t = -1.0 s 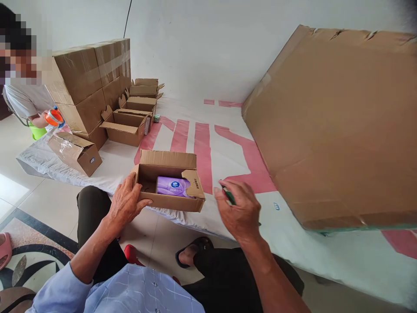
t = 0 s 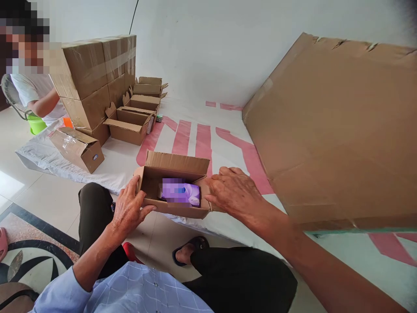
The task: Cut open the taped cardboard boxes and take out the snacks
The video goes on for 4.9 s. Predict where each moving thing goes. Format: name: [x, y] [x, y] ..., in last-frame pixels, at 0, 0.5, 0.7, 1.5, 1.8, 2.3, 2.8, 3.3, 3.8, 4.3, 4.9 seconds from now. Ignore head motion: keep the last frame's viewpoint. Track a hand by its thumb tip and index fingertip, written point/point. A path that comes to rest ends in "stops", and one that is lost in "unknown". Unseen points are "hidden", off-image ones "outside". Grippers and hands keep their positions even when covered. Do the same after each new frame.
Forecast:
small cardboard box: [175, 186] [169, 188] [170, 188] [184, 206] [200, 211] stops
purple packet: [180, 193] [180, 193] [171, 192] [192, 169] [192, 172] [191, 164] [205, 169] [194, 162] [189, 149] stops
left hand: [152, 206]/[144, 200] [147, 200]/[140, 197] [146, 200]/[138, 197] [155, 183]/[148, 165] [159, 163]/[156, 151] [158, 164]/[153, 146] [157, 178]/[155, 144] [157, 164]/[152, 149] [162, 162]/[163, 137] stops
right hand: [200, 187]/[206, 192] [183, 193]/[179, 186] [179, 193]/[173, 189] [188, 165]/[179, 160] [185, 164]/[177, 157] [191, 161]/[179, 157] [196, 162]/[193, 158] [185, 166]/[186, 159] [178, 160]/[180, 151] stops

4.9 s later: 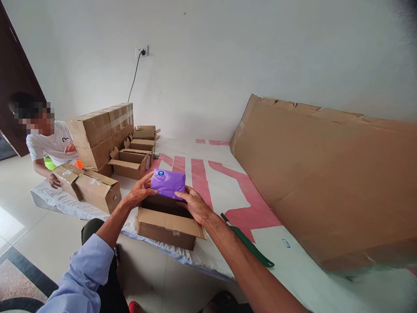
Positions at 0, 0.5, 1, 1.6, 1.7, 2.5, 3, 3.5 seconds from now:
small cardboard box: [167, 222] [167, 222] [167, 222] [167, 222] [167, 222] [192, 218] [198, 167] [173, 161]
purple packet: [168, 183] [179, 187] [180, 189] [182, 192] [182, 193] [244, 184] [271, 184] [233, 186]
left hand: [160, 193]/[160, 172] [170, 198]/[169, 173] [170, 200]/[167, 175] [171, 202]/[169, 177] [173, 204]/[171, 178] [178, 240]/[183, 230] [163, 181]/[166, 179] [145, 175]/[146, 173]
right hand: [173, 192]/[176, 187] [185, 196]/[187, 188] [186, 199]/[188, 190] [189, 198]/[187, 191] [190, 198]/[188, 193] [241, 195]/[250, 194] [261, 194]/[277, 194] [231, 195]/[241, 194]

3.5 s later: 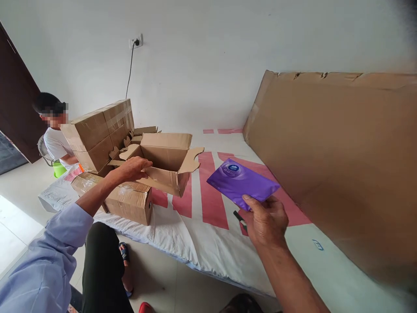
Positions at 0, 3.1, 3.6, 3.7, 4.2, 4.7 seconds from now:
small cardboard box: [163, 163] [134, 159] [136, 156] [137, 154] [140, 151] [141, 156]
green utility knife: [245, 226] [245, 226] [245, 226] [243, 221] [236, 200] [180, 156]
left hand: [144, 176]/[144, 174] [126, 168]/[127, 169] [133, 162]/[133, 161] [134, 160]/[135, 159] [137, 156]/[138, 155] [130, 172]/[131, 164]
right hand: [240, 194]/[253, 192] [171, 171]/[171, 170] unknown

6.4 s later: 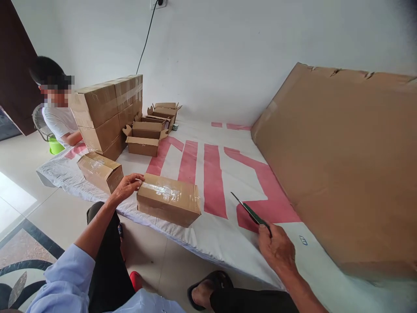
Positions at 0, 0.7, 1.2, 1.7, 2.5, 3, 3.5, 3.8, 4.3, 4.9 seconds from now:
green utility knife: [253, 215] [193, 192] [184, 183] [177, 180] [202, 181] [243, 191] [263, 228] [278, 241] stops
small cardboard box: [168, 199] [168, 201] [170, 203] [171, 203] [173, 199] [174, 198] [175, 194] [176, 196] [177, 205] [177, 201]
left hand: [144, 183]/[144, 182] [147, 187]/[149, 181] [149, 189]/[151, 182] [148, 190]/[152, 185] [151, 190]/[155, 183] [151, 190]/[155, 181] [147, 205]/[153, 171] [150, 207]/[156, 173] [163, 207]/[160, 182] [140, 186]/[146, 177]
right hand: [260, 225]/[256, 225] [200, 195]/[197, 198] [182, 183]/[181, 187] [178, 179]/[180, 187] [201, 179]/[197, 185] [249, 193]/[243, 195] [264, 234]/[266, 233] [200, 197]/[206, 185] [191, 204]/[199, 189] [217, 203]/[210, 195]

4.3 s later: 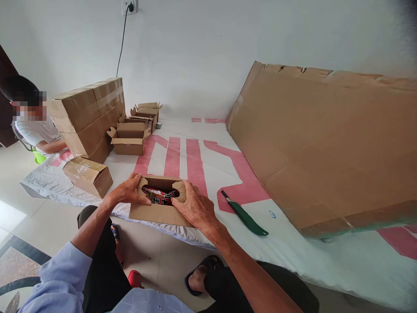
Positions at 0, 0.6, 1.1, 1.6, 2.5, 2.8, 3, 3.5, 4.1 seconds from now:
small cardboard box: [162, 200] [162, 196] [163, 199] [182, 204] stops
red snack bag: [160, 196] [160, 196] [160, 196] [170, 202] [172, 200] [177, 191] [177, 187] [173, 166] [169, 168]
left hand: [149, 204]/[146, 181] [127, 187]/[132, 177] [143, 194]/[143, 181] [148, 184]/[149, 181] [169, 200]/[171, 196] [171, 200]/[169, 183] [169, 192]/[168, 188] [166, 175]/[167, 172] [162, 169]/[160, 173]
right hand: [175, 198]/[181, 182] [198, 194]/[192, 187] [176, 197]/[175, 197] [181, 204]/[179, 201] [181, 203]/[179, 201] [182, 195]/[181, 193] [183, 183]/[175, 175] [175, 173]/[173, 169] [172, 178]/[169, 174]

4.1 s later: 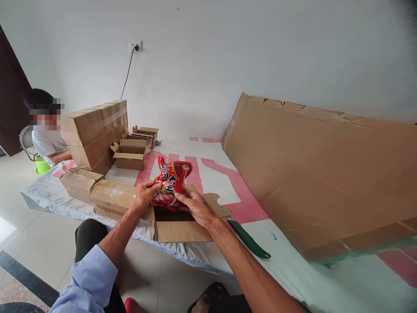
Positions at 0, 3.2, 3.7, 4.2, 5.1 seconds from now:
green utility knife: [247, 239] [247, 239] [247, 239] [247, 239] [247, 223]
small cardboard box: [183, 222] [154, 165] [129, 164] stops
red snack bag: [171, 183] [236, 163] hidden hidden hidden
left hand: [164, 184]/[162, 187] [135, 176]/[137, 179] [111, 176]/[112, 178] [114, 175]/[117, 176] [129, 173]/[131, 174]
right hand: [174, 193]/[170, 189] [225, 180]/[231, 181] [157, 175]/[155, 174] [146, 164]/[145, 161] [226, 220]/[229, 218]

